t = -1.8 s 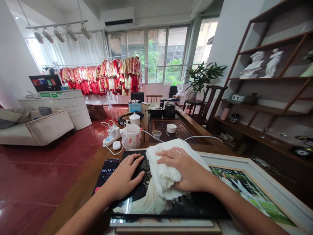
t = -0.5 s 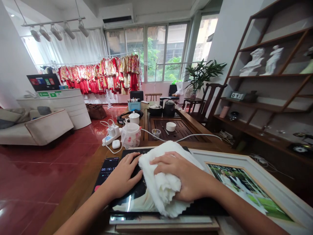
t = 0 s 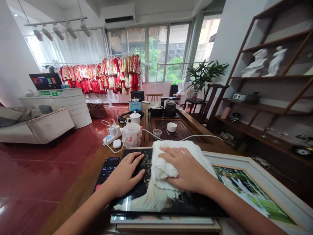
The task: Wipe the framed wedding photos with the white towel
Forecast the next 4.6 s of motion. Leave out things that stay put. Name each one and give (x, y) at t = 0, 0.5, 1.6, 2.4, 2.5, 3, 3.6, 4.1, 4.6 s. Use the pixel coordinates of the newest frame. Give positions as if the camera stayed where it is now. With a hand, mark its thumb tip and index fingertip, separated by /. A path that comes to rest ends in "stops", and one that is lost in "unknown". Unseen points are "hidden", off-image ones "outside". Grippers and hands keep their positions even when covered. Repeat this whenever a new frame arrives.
white towel: (178, 163) (169, 175) (170, 170) (168, 172) (171, 168) (168, 173) (176, 163) (169, 171) (171, 166)
right hand: (168, 179)/(158, 161) (170, 194)/(156, 177) (168, 186)/(155, 170) (170, 188)/(155, 174) (168, 183)/(156, 167) (170, 190)/(156, 174) (166, 177)/(157, 159) (168, 187)/(154, 171) (168, 184)/(156, 168)

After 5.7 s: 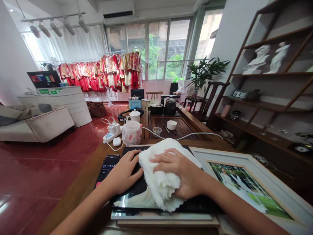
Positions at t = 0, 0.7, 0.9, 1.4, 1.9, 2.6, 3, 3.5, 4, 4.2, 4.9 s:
white towel: (166, 172) (167, 171) (169, 165) (167, 172) (174, 162) (170, 165) (169, 167) (176, 162) (167, 171) (170, 166) (166, 172)
right hand: (169, 189)/(154, 174) (170, 190)/(154, 174) (167, 182)/(154, 166) (170, 187)/(155, 173) (166, 175)/(155, 158) (167, 179)/(155, 163) (170, 183)/(155, 168) (167, 174)/(157, 158) (169, 187)/(154, 173) (168, 180)/(155, 165) (170, 190)/(154, 176)

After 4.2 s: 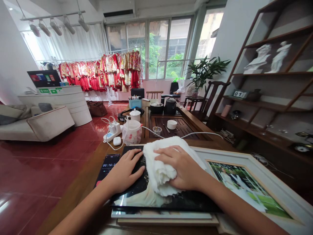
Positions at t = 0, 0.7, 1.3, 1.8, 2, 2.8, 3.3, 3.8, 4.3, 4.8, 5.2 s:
white towel: (170, 164) (166, 170) (173, 161) (169, 165) (172, 163) (173, 162) (169, 169) (172, 164) (174, 162) (171, 166) (170, 166)
right hand: (168, 177)/(155, 163) (170, 188)/(154, 173) (168, 175)/(157, 161) (169, 179)/(156, 166) (170, 176)/(157, 163) (172, 177)/(159, 165) (172, 185)/(156, 172) (171, 178)/(159, 166) (172, 175)/(159, 163) (172, 181)/(157, 168) (171, 180)/(157, 168)

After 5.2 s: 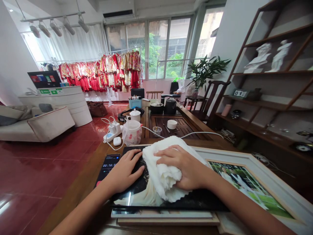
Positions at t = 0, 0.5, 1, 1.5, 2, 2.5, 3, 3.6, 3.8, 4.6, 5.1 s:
white towel: (171, 166) (173, 163) (172, 164) (169, 169) (174, 160) (174, 161) (170, 167) (174, 161) (170, 168) (173, 162) (169, 172)
right hand: (172, 181)/(157, 168) (172, 177)/(158, 164) (172, 178)/(158, 165) (172, 185)/(156, 172) (173, 174)/(160, 162) (173, 176)/(159, 164) (172, 182)/(157, 169) (173, 176)/(160, 164) (173, 184)/(157, 171) (172, 177)/(159, 164) (171, 190)/(155, 176)

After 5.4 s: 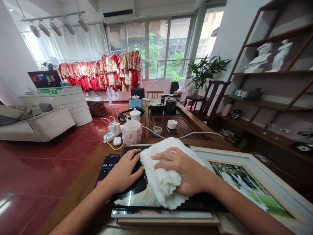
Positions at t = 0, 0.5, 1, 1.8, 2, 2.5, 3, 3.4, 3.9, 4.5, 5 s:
white towel: (169, 170) (171, 166) (169, 169) (170, 168) (172, 164) (172, 164) (168, 171) (168, 172) (173, 164) (172, 165) (169, 171)
right hand: (171, 185)/(155, 172) (172, 181)/(157, 167) (172, 186)/(156, 173) (171, 182)/(156, 170) (172, 179)/(157, 166) (172, 179)/(158, 166) (171, 190)/(155, 175) (172, 188)/(155, 175) (173, 179)/(159, 166) (173, 181)/(158, 168) (172, 186)/(156, 173)

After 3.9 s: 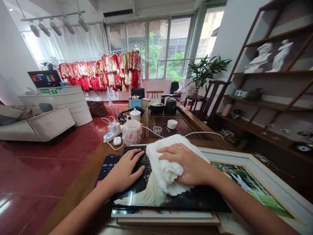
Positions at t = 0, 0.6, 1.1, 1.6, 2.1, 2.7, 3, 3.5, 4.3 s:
white towel: (174, 163) (173, 163) (170, 169) (177, 159) (170, 167) (177, 159) (177, 158) (171, 168) (178, 158)
right hand: (173, 177)/(160, 164) (173, 178)/(159, 166) (172, 183)/(157, 171) (174, 170)/(162, 159) (172, 182)/(157, 169) (175, 170)/(163, 159) (175, 171)/(163, 159) (175, 185)/(158, 172) (177, 169)/(164, 158)

